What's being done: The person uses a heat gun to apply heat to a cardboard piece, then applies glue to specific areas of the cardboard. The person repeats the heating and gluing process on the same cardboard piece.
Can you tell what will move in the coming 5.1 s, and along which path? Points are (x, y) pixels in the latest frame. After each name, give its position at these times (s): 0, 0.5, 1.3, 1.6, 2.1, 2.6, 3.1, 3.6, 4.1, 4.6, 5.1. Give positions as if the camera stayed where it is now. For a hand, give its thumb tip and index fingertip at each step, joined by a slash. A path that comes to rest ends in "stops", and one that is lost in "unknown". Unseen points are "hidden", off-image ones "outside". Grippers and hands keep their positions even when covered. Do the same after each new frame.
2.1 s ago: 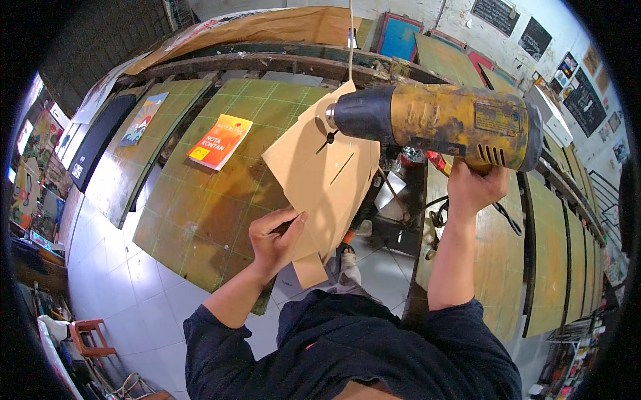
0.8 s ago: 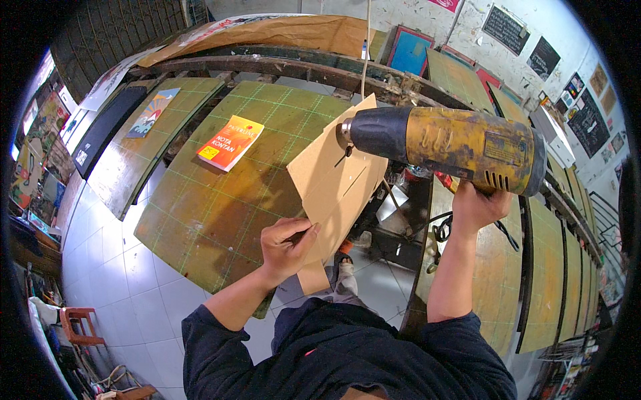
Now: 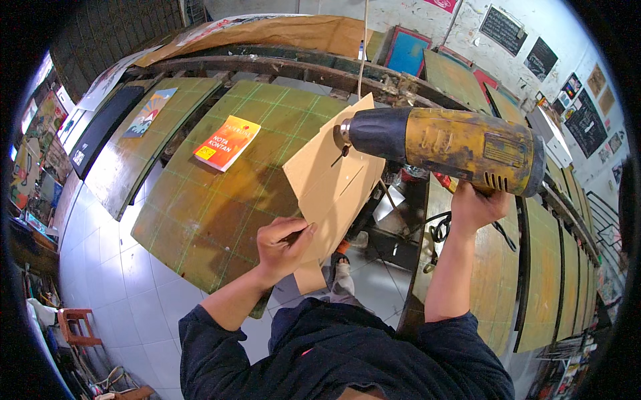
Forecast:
yellow and black heat gun: (454, 144) (453, 145) (477, 140) (473, 139) (469, 139) (474, 137) (470, 138) (458, 139) (449, 132) (418, 131) (290, 109)
brown die-cut cardboard piece: (334, 187) (334, 187) (341, 185) (340, 184) (339, 184) (337, 182) (334, 181) (265, 224) (247, 230) stops
left hand: (312, 228)/(310, 224) (311, 228)/(310, 225) (312, 231)/(308, 232) (312, 231)/(308, 234) (312, 233)/(308, 232) (307, 228)/(304, 233) (302, 224)/(299, 228) (187, 227)/(183, 225) unknown
right hand: (467, 160)/(492, 159) (468, 162)/(492, 161) (490, 162)/(509, 164) (485, 160)/(505, 162) (482, 162)/(502, 161) (483, 160)/(504, 161) (480, 160)/(501, 161) (467, 159)/(494, 152) (465, 158)/(492, 152) (439, 153)/(461, 140) (332, 119)/(341, 96)

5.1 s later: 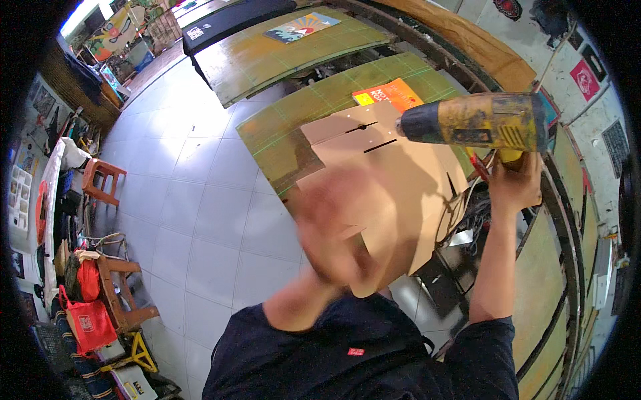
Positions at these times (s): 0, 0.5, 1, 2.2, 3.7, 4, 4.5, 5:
yellow and black heat gun: (479, 122) (557, 199) (587, 239) (584, 250) (585, 250) (594, 254) stops
brown die-cut cardboard piece: (386, 190) (404, 187) (452, 199) (534, 161) (538, 175) (540, 177) (544, 184) (541, 180)
left hand: (398, 232)/(350, 171) (347, 160)/(351, 155) (441, 185)/(441, 182) (525, 196)/(532, 187) (526, 206)/(529, 194) (527, 206)/(533, 194) (528, 216)/(537, 201) (526, 212)/(535, 198)
right hand: (504, 154)/(522, 144) (560, 229)/(576, 234) (581, 264)/(590, 275) (583, 272)/(593, 281) (585, 274)/(595, 283) (589, 275)/(598, 288) stops

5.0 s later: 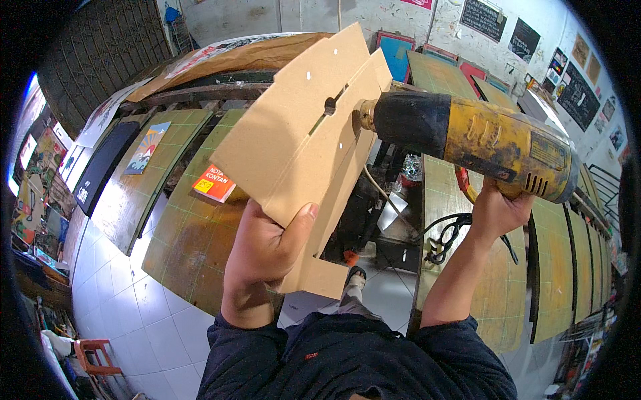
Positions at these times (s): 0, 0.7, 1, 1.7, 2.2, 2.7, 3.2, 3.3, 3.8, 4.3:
yellow and black heat gun: (479, 139) (481, 139) (479, 138) (502, 140) (496, 142) (491, 144) (490, 147) (486, 150) (471, 148) (466, 148)
brown die-cut cardboard piece: (312, 160) (316, 160) (318, 163) (359, 177) (354, 171) (349, 172) (327, 166) (314, 158) (298, 155) (306, 157)
left hand: (309, 206)/(314, 184) (312, 205)/(317, 184) (314, 206)/(318, 187) (344, 221)/(350, 213) (345, 214)/(347, 210) (344, 213)/(345, 210) (321, 200)/(327, 186) (308, 192)/(314, 176) (297, 188)/(303, 176) (302, 191)/(307, 176)
right hand: (494, 158)/(518, 158) (496, 158)/(519, 158) (495, 157)/(517, 159) (511, 164)/(535, 167) (505, 164)/(531, 168) (501, 166)/(527, 169) (501, 167)/(526, 170) (498, 167)/(524, 169) (491, 164)/(512, 161) (486, 163)/(512, 159)

